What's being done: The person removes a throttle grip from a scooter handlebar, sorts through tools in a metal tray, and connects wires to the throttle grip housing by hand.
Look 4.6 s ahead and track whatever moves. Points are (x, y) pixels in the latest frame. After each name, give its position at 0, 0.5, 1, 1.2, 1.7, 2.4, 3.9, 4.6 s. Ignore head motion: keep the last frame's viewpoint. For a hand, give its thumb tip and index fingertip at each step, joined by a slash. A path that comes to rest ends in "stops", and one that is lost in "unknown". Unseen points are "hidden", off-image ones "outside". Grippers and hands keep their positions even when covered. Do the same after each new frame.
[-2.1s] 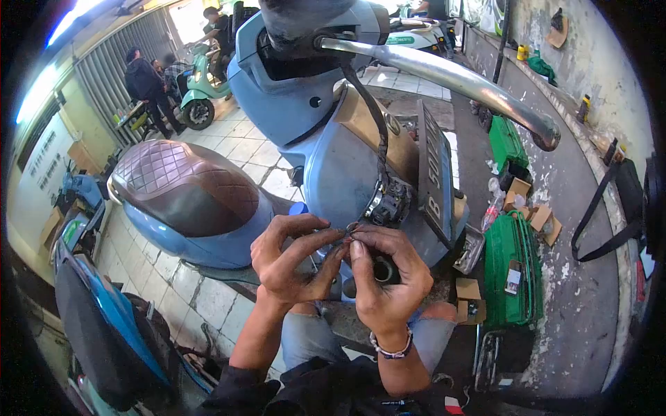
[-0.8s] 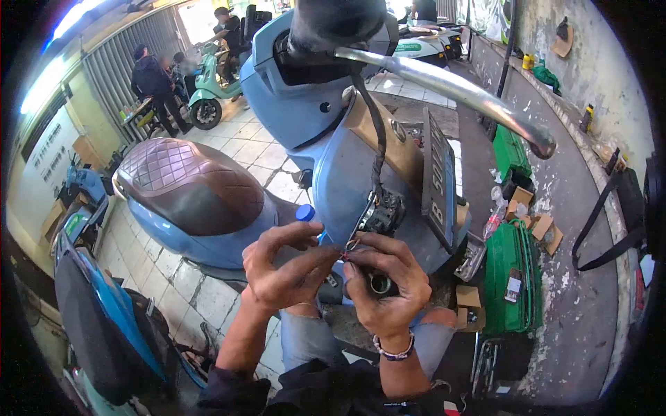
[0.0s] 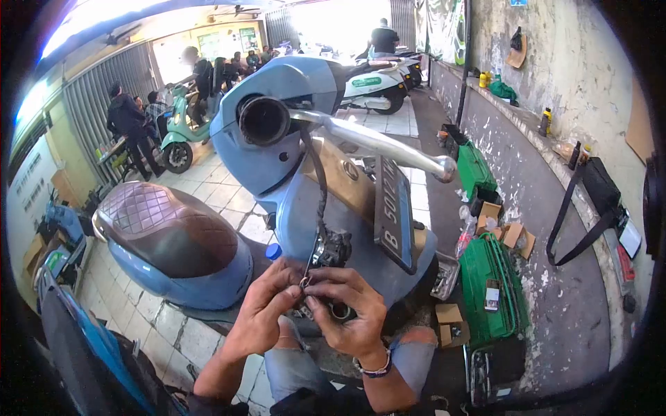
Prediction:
black throttle grip: (340, 310) (341, 310) (340, 312) (340, 310) (338, 312) (322, 322) (336, 312) (342, 313)
left hand: (296, 287)/(306, 289) (290, 293)/(298, 287) (285, 285)/(289, 276) (288, 289)/(284, 282) (301, 299)/(302, 286) (294, 297)/(293, 288) (302, 297)/(294, 288) (282, 308)/(295, 295)

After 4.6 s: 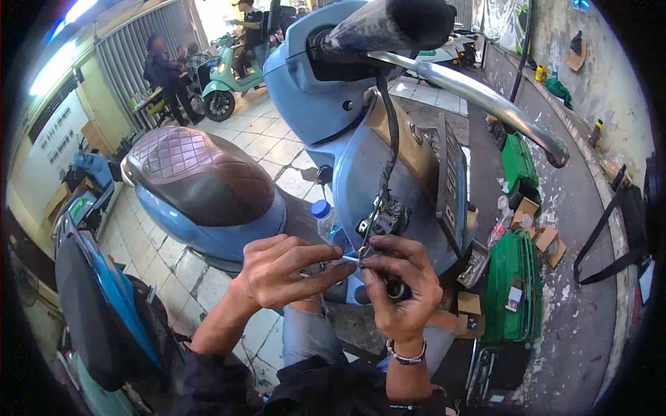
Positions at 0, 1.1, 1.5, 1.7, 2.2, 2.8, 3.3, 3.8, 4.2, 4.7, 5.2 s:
black cable with thin wire ends: (363, 252) (365, 253) (364, 252) (364, 251) (366, 254) (370, 255) (369, 258) (375, 262) stops
left hand: (325, 275)/(345, 263) (349, 262)/(345, 257) (352, 265)/(344, 256) (356, 264)/(354, 254) (352, 268)/(355, 265) (347, 267)/(357, 262) (354, 259)/(359, 266) (366, 257)/(366, 266) (361, 268)/(356, 262) (367, 274)/(373, 263) (368, 271)/(378, 265)
right hand: (368, 268)/(370, 257) (372, 267)/(373, 257) (371, 267)/(372, 256) (370, 265)/(373, 256) (372, 270)/(373, 259) (378, 270)/(378, 259) (371, 274)/(376, 263) (372, 275)/(382, 267) (380, 274)/(387, 266) (378, 275)/(388, 268) (380, 276)/(389, 275)

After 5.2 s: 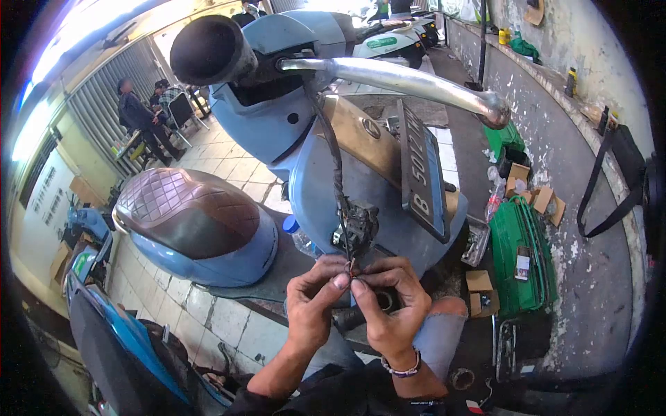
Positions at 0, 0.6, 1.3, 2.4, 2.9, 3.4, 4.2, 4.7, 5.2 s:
black throttle grip: (379, 304) (386, 306) (378, 310) (386, 308) (397, 303) (411, 300) (382, 322) (372, 340) (374, 335)
black cable with thin wire ends: (351, 266) (351, 268) (357, 268) (363, 266) (364, 264) (376, 264) stops
left hand: (343, 278)/(353, 270) (353, 281)/(356, 271) (349, 275)/(355, 264) (359, 274)/(362, 266) (362, 274)/(361, 264) (370, 275)/(371, 265) (372, 276)/(377, 265) (374, 276)/(386, 265) (373, 279)/(385, 260)
right hand: (355, 281)/(364, 278) (359, 289)/(372, 278) (366, 281)/(373, 276) (375, 282)/(380, 275) (370, 286)/(380, 273) (381, 283)/(393, 272) (385, 284)/(384, 276) (389, 286)/(380, 268) (388, 284)/(381, 268)

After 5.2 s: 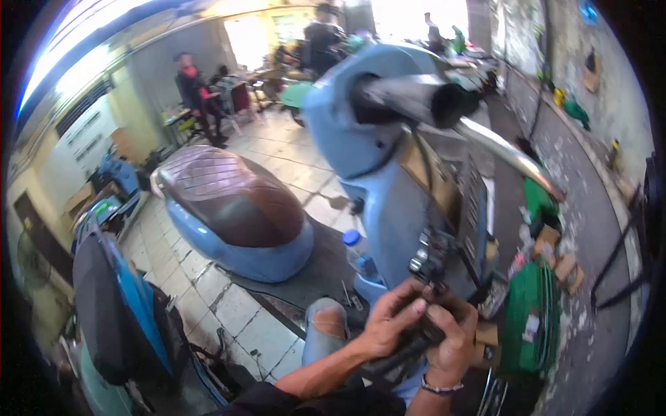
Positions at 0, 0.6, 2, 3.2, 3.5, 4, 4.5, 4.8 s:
black throttle grip: (408, 352) (440, 329) (452, 331) (450, 330) (423, 361) (411, 367) (412, 328) (424, 333)
black cable with thin wire ends: (429, 289) (402, 288) (410, 291) (411, 294) (410, 299) (454, 302) (429, 292) (457, 287)
left hand: (421, 301)/(433, 288) (403, 299)/(413, 291) (415, 299)/(421, 290) (420, 300)/(427, 293) (423, 304)/(425, 296) (425, 306)/(422, 296) (413, 296)/(409, 285) (413, 296)/(411, 282)
right hand: (433, 308)/(428, 294) (419, 309)/(435, 300) (431, 312)/(442, 298) (438, 311)/(446, 304) (435, 314)/(429, 307) (450, 311)/(436, 298) (437, 334)/(426, 298) (400, 334)/(427, 314)

